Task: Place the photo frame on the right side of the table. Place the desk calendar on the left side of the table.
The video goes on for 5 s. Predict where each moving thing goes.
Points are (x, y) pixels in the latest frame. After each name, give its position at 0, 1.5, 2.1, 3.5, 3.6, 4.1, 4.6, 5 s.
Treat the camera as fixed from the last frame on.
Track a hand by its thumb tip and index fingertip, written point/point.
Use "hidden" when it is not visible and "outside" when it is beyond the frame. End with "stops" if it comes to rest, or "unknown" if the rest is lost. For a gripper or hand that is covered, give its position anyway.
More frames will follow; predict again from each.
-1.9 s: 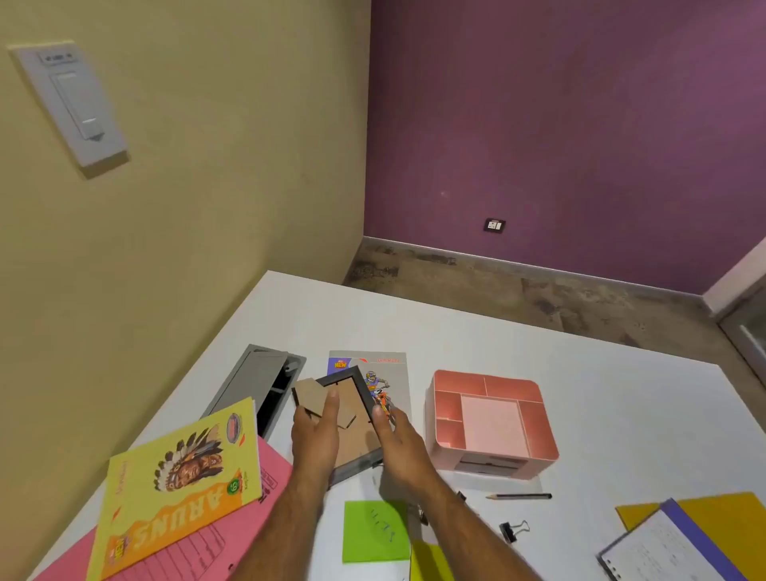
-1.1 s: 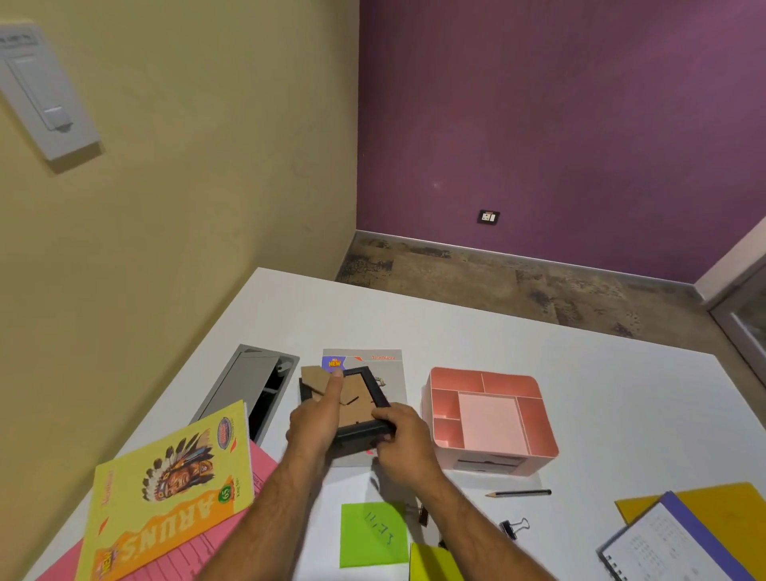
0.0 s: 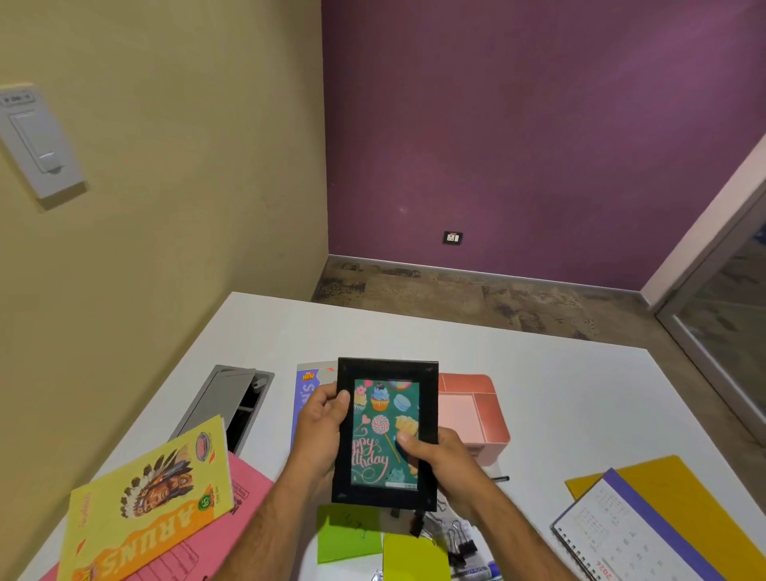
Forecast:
black photo frame: (385, 432) (703, 390) (668, 363) (660, 360) stops
spiral desk calendar: (628, 539) (628, 539) (628, 539) (628, 539) (628, 539) (620, 564) outside (635, 573)
left hand: (346, 395)/(352, 398) (600, 414)/(576, 383) (582, 428)/(553, 402) (578, 423)/(557, 402) (574, 429)/(555, 406) (590, 497)/(562, 465) (611, 569)/(584, 536) (608, 569)/(605, 542)
right hand: (399, 439)/(393, 431) (728, 397)/(709, 389) (679, 369)/(680, 363) (710, 416)/(696, 415) (709, 425)/(691, 427) (733, 518)/(742, 525) outside outside

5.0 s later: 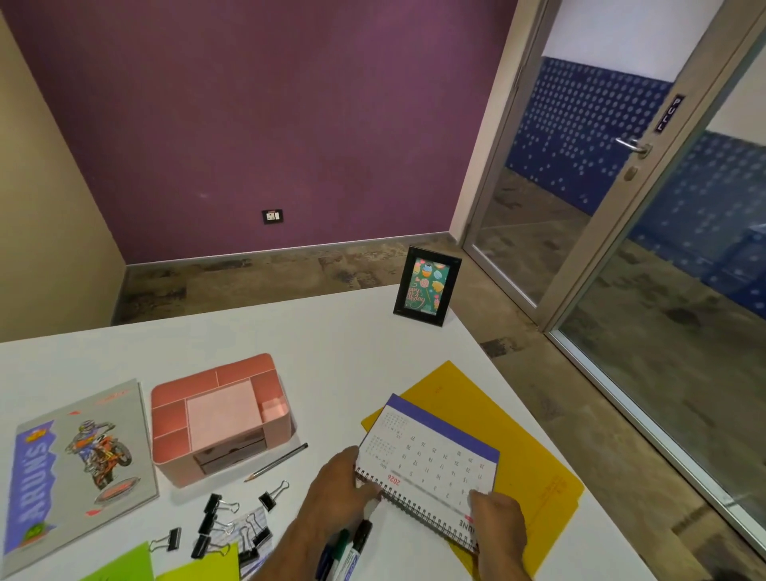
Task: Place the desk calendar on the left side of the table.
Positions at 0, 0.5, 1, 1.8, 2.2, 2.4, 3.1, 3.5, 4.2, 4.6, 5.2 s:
spiral desk calendar: (425, 471) (419, 436) (365, 458) (252, 484) (226, 490) (213, 497) (115, 482) (33, 463) outside outside outside
left hand: (378, 488)/(376, 465) (361, 433)/(366, 432) (284, 424)/(284, 428) (100, 469)/(100, 466) (55, 487)/(59, 482) (30, 495)/(22, 487) outside outside outside outside outside
right hand: (475, 489)/(479, 500) (485, 430)/(483, 437) (432, 425)/(439, 418) (316, 470)/(329, 468) (297, 458)/(288, 466) (282, 460)/(272, 468) (194, 440)/(186, 448) (121, 412)/(113, 417) outside outside outside

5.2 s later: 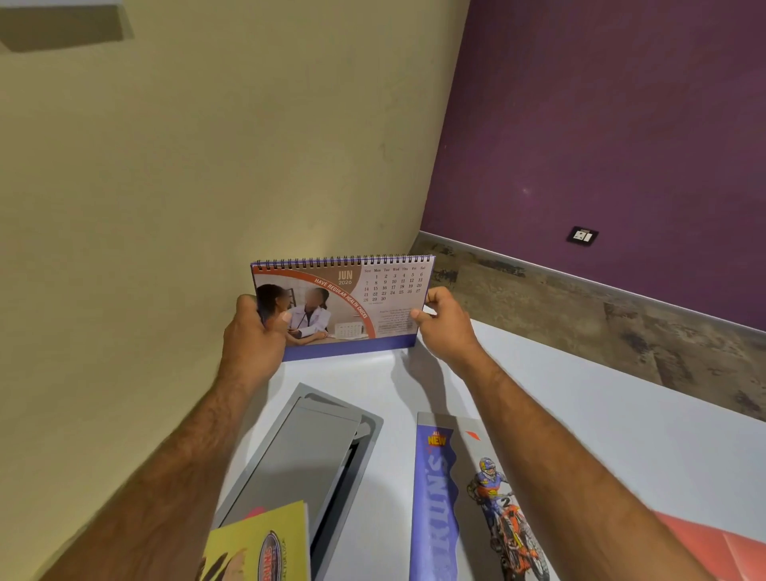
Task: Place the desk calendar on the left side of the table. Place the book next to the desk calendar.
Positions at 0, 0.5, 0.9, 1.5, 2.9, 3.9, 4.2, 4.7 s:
gray motorbike notebook: (479, 503) (479, 503) (479, 503) (478, 551) outside outside outside outside
yellow illustrated notebook: (261, 547) (261, 547) (261, 547) (261, 547) (207, 570) (217, 538) (359, 492) outside
left hand: (283, 312)/(268, 311) (288, 321)/(240, 319) (412, 411)/(379, 383) (441, 536)/(428, 527) outside outside outside unknown
right hand: (416, 312)/(419, 300) (456, 338)/(472, 313) (511, 465)/(522, 434) (517, 578)/(526, 571) outside outside outside outside

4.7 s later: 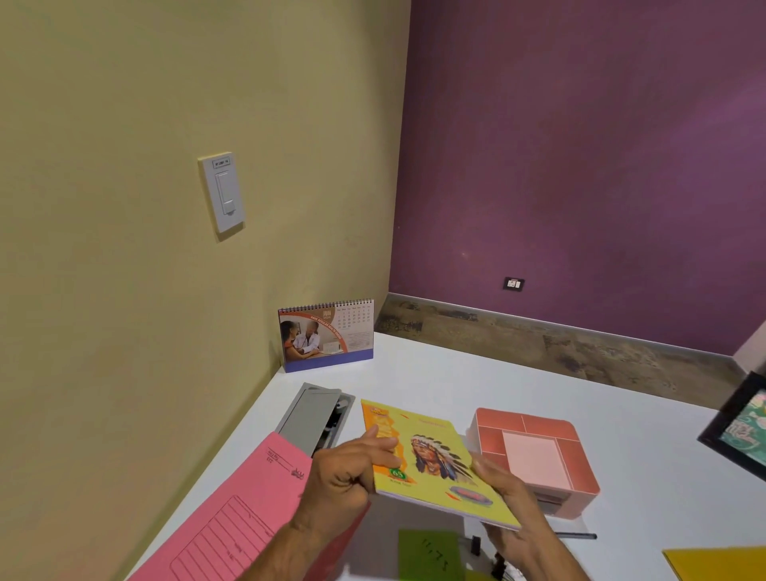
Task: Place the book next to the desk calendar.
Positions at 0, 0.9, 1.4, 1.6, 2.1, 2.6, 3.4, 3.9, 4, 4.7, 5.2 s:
gray motorbike notebook: (430, 451) (439, 367) (425, 418) (426, 419) (432, 398) hidden hidden hidden hidden hidden hidden
yellow illustrated notebook: (431, 461) (430, 423) (419, 442) (418, 440) (421, 429) (420, 363) (417, 353) (416, 352) (417, 351) (523, 424) (523, 424)
left hand: (358, 485)/(367, 494) (393, 422)/(392, 401) (379, 449)/(383, 430) (381, 445)/(382, 435) (369, 452)/(371, 438) (373, 387)/(384, 380) (379, 381)/(382, 382) (392, 383)/(378, 376) (395, 386)/(377, 372) (390, 388)/(376, 365) (341, 424)/(333, 413)
right hand: (469, 457)/(456, 458) (473, 450)/(469, 428) (458, 483)/(447, 454) (455, 490)/(447, 460) (456, 486)/(448, 464) (455, 423)/(446, 409) (439, 407)/(437, 401) (434, 404)/(447, 402) (432, 403)/(449, 402) (393, 424)/(397, 430) (336, 529)/(335, 527)

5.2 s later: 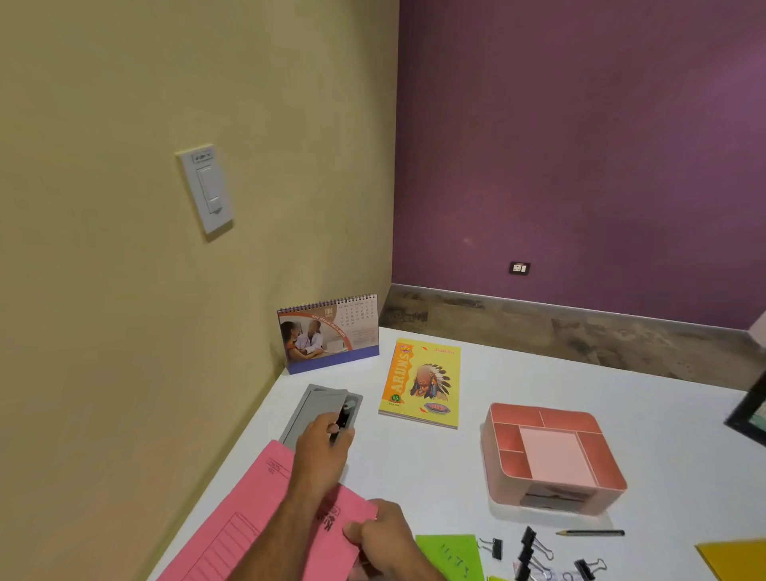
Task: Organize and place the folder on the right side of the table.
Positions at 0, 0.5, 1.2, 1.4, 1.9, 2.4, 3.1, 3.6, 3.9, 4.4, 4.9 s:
pink folder: (257, 527) (345, 460) (481, 367) (483, 373) (520, 413) (527, 437) (585, 499) (548, 369) outside outside hidden
yellow folder: (735, 561) (735, 561) (735, 561) (735, 561) outside outside (759, 496) (633, 442) (650, 473) outside outside
left hand: (348, 430)/(340, 418) (439, 411)/(446, 424) (530, 438)/(502, 421) (540, 444)/(517, 424) (582, 462)/(568, 445) (592, 482)/(572, 458) (668, 512)/(642, 435) outside (756, 526)/(705, 438) outside outside
right hand: (349, 542)/(348, 538) (467, 495)/(464, 474) (633, 545)/(640, 493) (661, 557)/(656, 542) outside outside outside outside outside outside outside

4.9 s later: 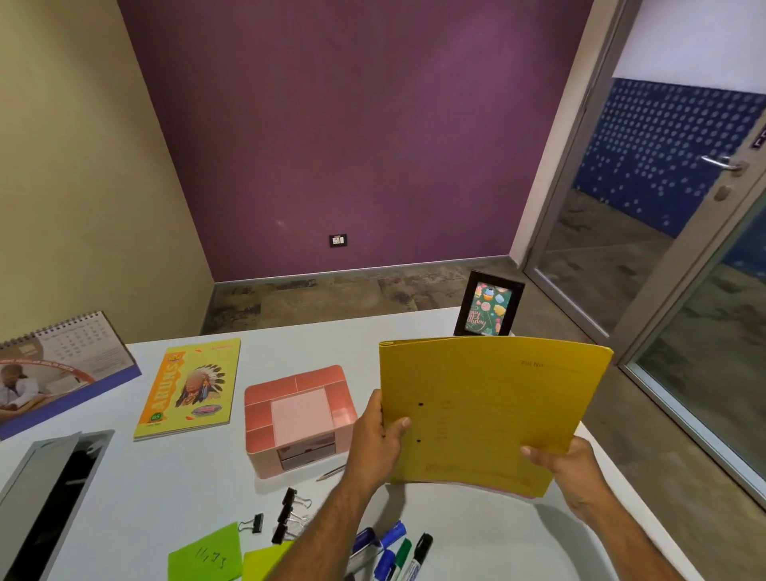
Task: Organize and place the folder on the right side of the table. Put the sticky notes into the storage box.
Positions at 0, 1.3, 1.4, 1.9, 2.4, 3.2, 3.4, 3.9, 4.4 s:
yellow folder: (485, 413) (418, 354) (416, 356) (413, 367) (412, 364) stops
left hand: (409, 415)/(404, 394) (380, 355)/(375, 352) (378, 357)/(373, 354) (380, 376)/(367, 371) (390, 385)/(381, 353) (349, 393)/(319, 366) (316, 417)/(283, 389) (240, 503)/(204, 464) (210, 551)/(183, 532)
right hand: (516, 450)/(526, 432) (468, 373)/(470, 364) (464, 374)/(467, 365) (460, 380)/(464, 373) (457, 373)/(476, 359) (375, 389)/(404, 353) (346, 411)/(377, 366) (270, 512)/(307, 441) (252, 563)/(289, 496)

